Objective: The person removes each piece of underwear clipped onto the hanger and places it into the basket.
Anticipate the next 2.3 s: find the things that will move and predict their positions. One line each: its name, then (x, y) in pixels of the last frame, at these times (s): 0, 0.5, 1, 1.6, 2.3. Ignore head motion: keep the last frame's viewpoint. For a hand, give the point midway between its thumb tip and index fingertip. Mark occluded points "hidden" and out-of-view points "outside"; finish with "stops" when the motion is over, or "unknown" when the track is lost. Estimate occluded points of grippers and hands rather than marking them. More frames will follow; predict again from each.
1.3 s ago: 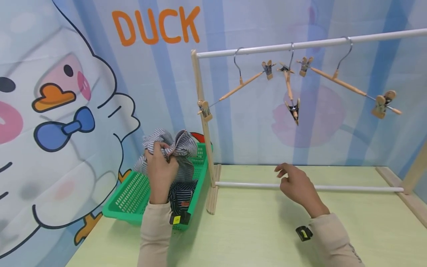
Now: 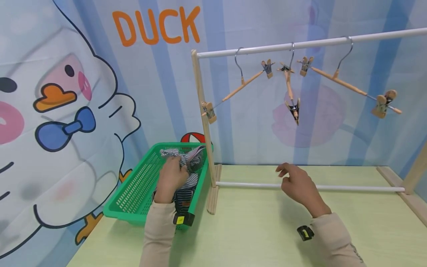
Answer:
gray and white striped underwear: (188, 165) (190, 167) (182, 172) (175, 176) (172, 177)
left hand: (185, 159) (191, 160) (201, 173) (197, 180) (205, 169)

